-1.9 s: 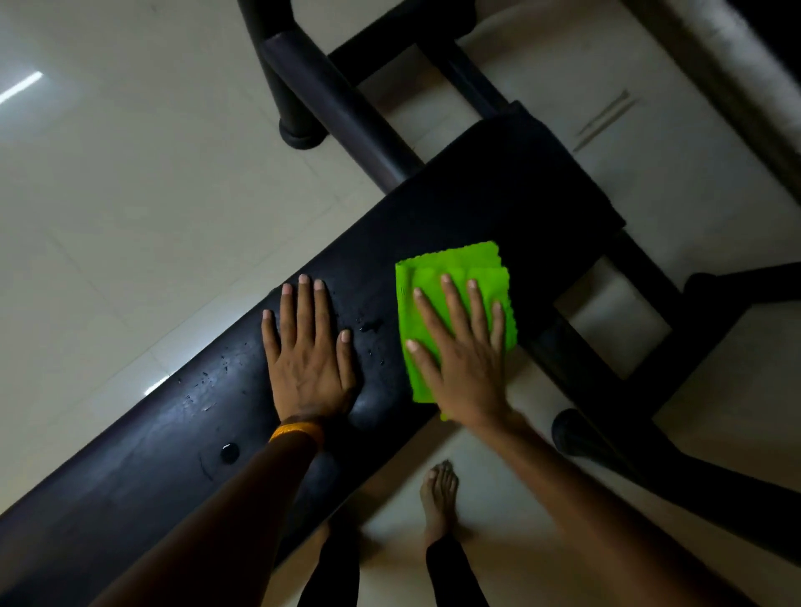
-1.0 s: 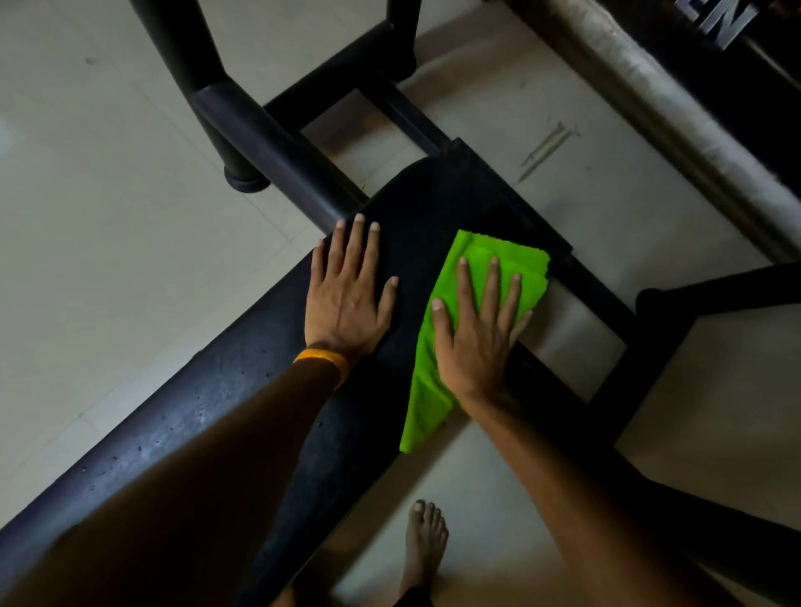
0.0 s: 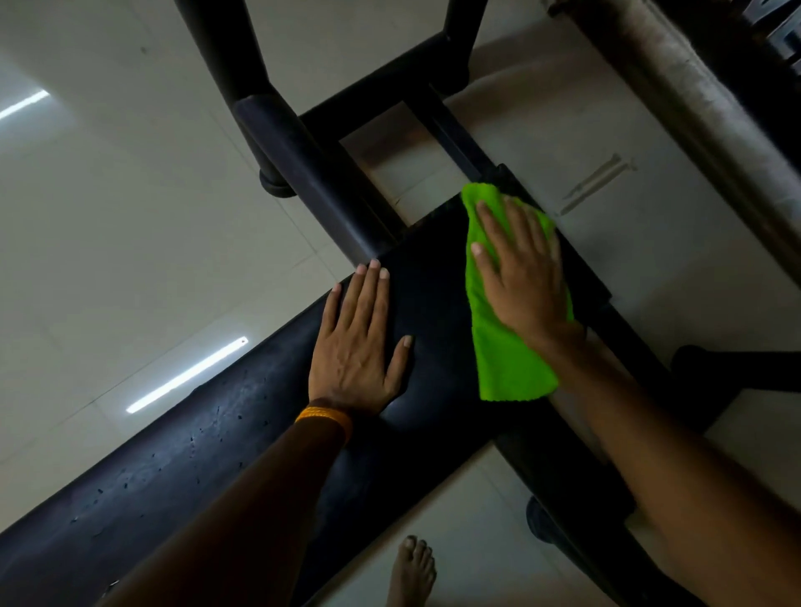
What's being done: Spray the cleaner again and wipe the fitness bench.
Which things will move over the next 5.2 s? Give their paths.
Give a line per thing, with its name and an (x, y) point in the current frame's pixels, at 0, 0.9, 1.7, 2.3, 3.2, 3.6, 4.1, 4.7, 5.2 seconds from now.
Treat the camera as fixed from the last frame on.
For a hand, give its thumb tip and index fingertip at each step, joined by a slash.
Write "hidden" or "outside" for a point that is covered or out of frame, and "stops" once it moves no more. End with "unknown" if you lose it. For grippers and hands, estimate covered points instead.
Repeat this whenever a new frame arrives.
green cleaning cloth: (514, 298) (507, 346) (447, 373) (362, 377) (355, 471) (350, 425) (308, 441) (344, 481) (308, 518)
left hand: (407, 331)/(379, 271) (403, 330)/(376, 271) (284, 441)/(237, 387) (282, 442)/(237, 386) (280, 441)/(237, 386) (279, 443)/(237, 387) (266, 553)/(215, 506) (271, 551)/(220, 505) (232, 573)/(193, 518)
right hand: (482, 243)/(490, 203) (471, 306)/(499, 268) (396, 327)/(403, 274) (287, 379)/(288, 328) (304, 467)/(298, 408) (296, 410)/(281, 358) (243, 436)/(205, 402) (296, 478)/(295, 420) (260, 523)/(259, 464)

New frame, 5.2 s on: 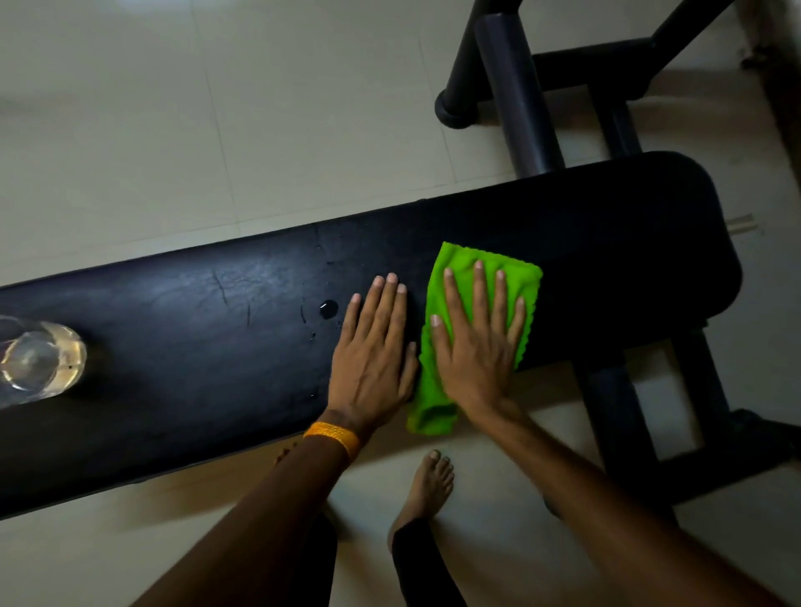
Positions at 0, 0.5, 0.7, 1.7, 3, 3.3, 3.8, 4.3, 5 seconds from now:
green cleaning cloth: (476, 328) (434, 306) (422, 287) (368, 312) (350, 353) (351, 334) (293, 325) (328, 347) (252, 350)
left hand: (410, 338)/(395, 287) (276, 307)/(239, 259) (274, 309)/(238, 259) (274, 308)/(237, 260) (257, 321)/(236, 275) (186, 376)/(156, 328) (184, 378)/(155, 330) (183, 379)/(156, 329) (168, 416)/(142, 368)
right hand: (436, 317)/(453, 274) (391, 276)/(394, 230) (382, 245)/(405, 207) (324, 307)/(330, 256) (306, 337)/(320, 288) (314, 278)/(330, 233) (241, 290)/(253, 243) (295, 330)/(322, 283) (208, 368)/(227, 308)

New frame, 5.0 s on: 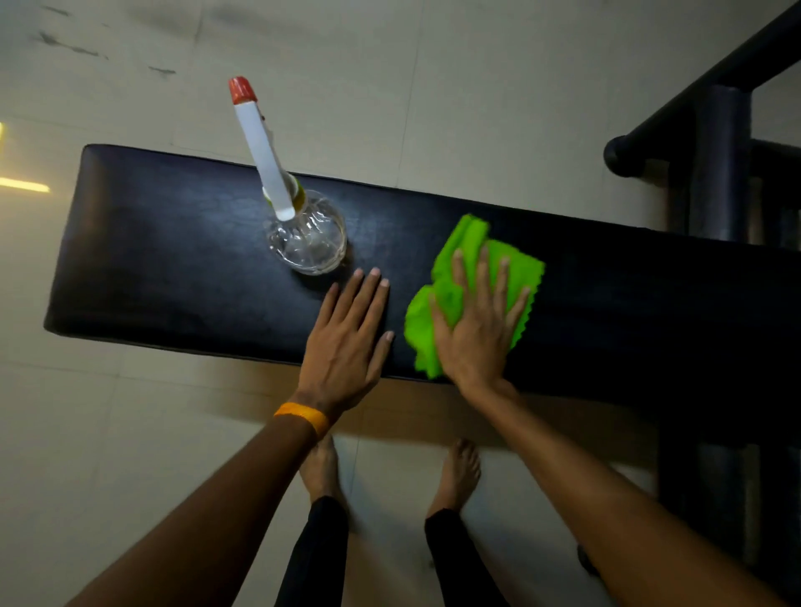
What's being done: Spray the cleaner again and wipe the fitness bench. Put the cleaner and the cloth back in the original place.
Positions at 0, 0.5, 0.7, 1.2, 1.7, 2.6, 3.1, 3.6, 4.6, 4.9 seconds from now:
green cleaning cloth: (471, 300) (396, 297) (419, 256) (428, 296) (517, 298) hidden hidden hidden hidden hidden
clear spray bottle with white and red nozzle: (295, 213) (295, 213) (295, 213) (295, 213) (346, 235) hidden hidden hidden hidden hidden
left hand: (386, 327)/(378, 280) (300, 339)/(286, 298) (295, 333)/(287, 297) (300, 243)/(242, 177) (394, 168)/(361, 156) unknown
right hand: (431, 300)/(459, 257) (360, 321)/(374, 266) (400, 264)/(415, 217) (446, 303)/(437, 274) (509, 287)/(517, 280) unknown

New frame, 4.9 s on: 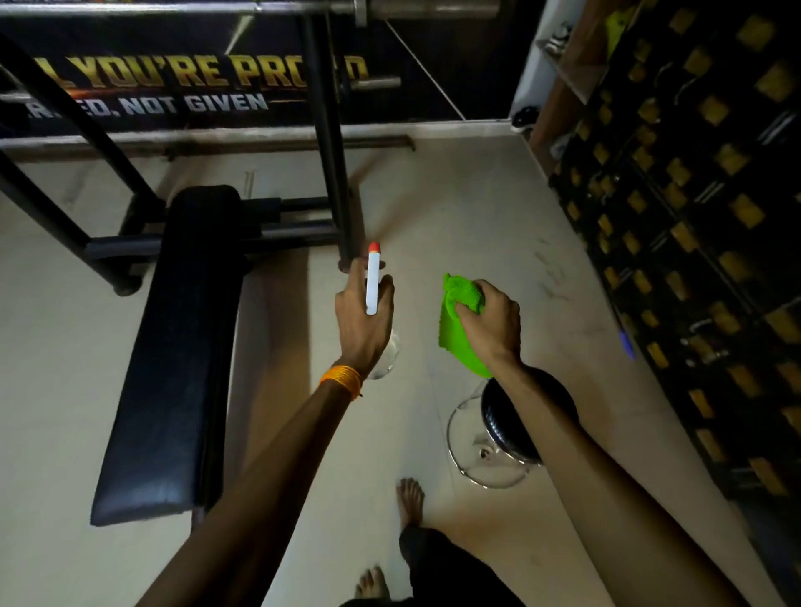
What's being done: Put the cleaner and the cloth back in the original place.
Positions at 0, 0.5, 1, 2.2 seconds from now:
green cleaning cloth: (462, 323) (578, 400) (592, 407) (553, 404)
clear spray bottle with white and red nozzle: (377, 325) (497, 394) (546, 387) (530, 400)
left hand: (387, 276)/(384, 267) (508, 350)/(514, 335) (550, 367)/(547, 350) (530, 412)/(513, 374)
right hand: (458, 305)/(462, 299) (577, 380)/(579, 372) (587, 395)/(587, 380) (550, 406)/(556, 383)

